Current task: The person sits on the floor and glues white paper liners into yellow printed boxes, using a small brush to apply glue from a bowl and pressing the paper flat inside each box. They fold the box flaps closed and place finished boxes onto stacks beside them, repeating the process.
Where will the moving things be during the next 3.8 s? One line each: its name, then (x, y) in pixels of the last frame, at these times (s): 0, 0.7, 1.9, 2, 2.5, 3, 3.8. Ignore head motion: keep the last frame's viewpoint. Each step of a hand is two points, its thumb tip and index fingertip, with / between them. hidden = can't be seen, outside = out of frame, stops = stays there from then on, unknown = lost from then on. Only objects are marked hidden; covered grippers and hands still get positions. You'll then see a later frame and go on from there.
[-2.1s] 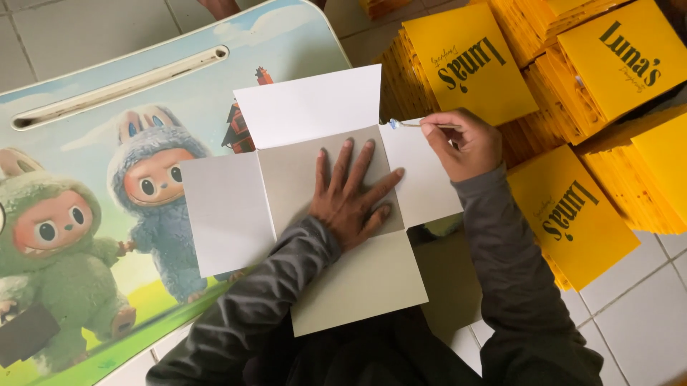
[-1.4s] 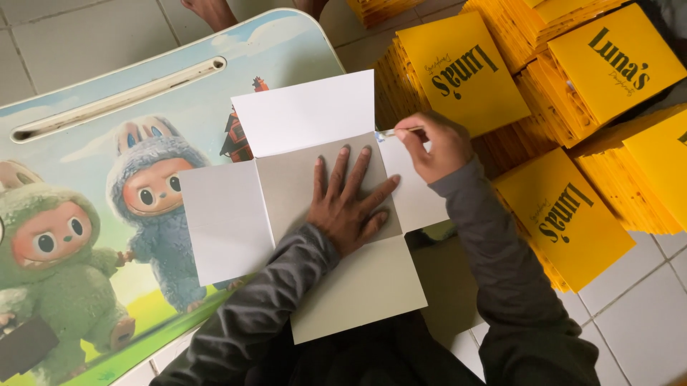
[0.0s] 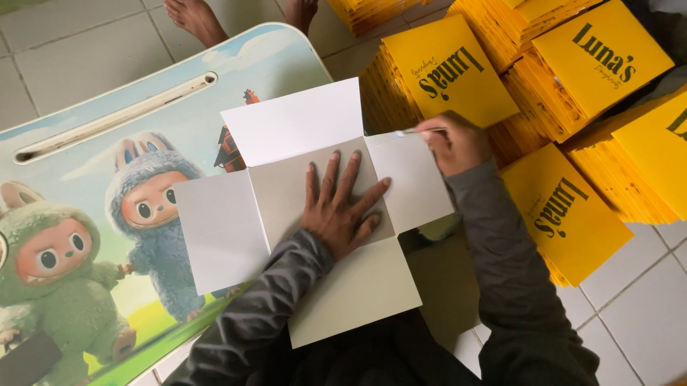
small glue brush: (423, 131) (449, 163) (455, 204) (455, 205) (494, 204) (451, 144) (444, 143)
right hand: (424, 133)/(420, 130) (451, 159)/(451, 157) (458, 201)/(460, 201) (465, 203)/(464, 204) (515, 203)/(507, 206) (467, 133)/(468, 137) (452, 136)/(457, 135)

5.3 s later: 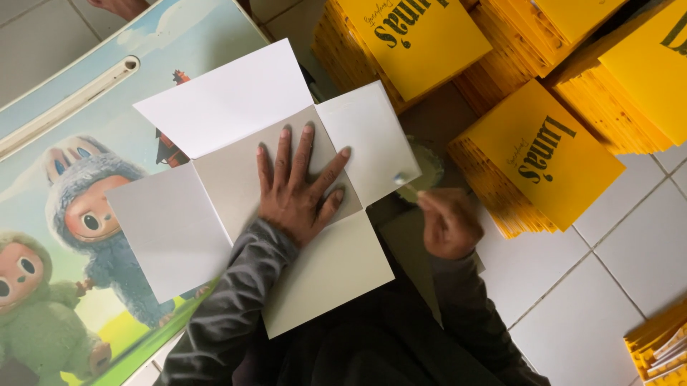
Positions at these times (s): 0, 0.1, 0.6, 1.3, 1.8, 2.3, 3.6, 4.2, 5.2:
unfolded yellow box with white inside: (277, 186) (277, 186) (276, 185) (275, 187) (278, 202) (273, 187) (276, 190) (274, 187) (284, 182)
small glue brush: (413, 190) (420, 188) (420, 186) (446, 142) (342, 129) (381, 156) (419, 188) (209, 161) (146, 178)
left hand: (340, 188)/(350, 150) (340, 189)/(350, 150) (340, 189)/(349, 151) (338, 190)/(334, 142) (263, 179)/(258, 142) (319, 188)/(297, 140) (315, 198)/(306, 161) (310, 204)/(298, 171) (308, 207)/(292, 175)
right hand: (427, 199)/(415, 195) (431, 197)/(421, 193) (431, 195)/(421, 190) (472, 158)/(464, 138) (373, 157)/(360, 117) (416, 178)/(406, 142) (426, 182)/(425, 185) (215, 148)/(215, 143) (137, 173)/(136, 172)

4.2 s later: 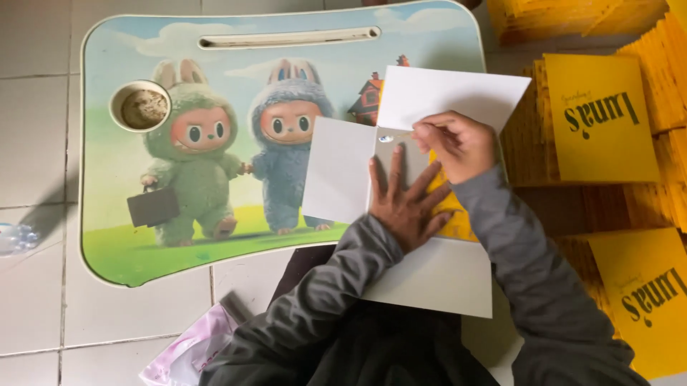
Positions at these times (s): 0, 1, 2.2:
small glue brush: (406, 137) (344, 123) (324, 120)
left hand: (448, 215)/(452, 183) (445, 216)/(442, 183) (446, 217)/(442, 171)
right hand: (421, 130)/(420, 127) (341, 116)/(340, 114) (323, 117)/(320, 115)

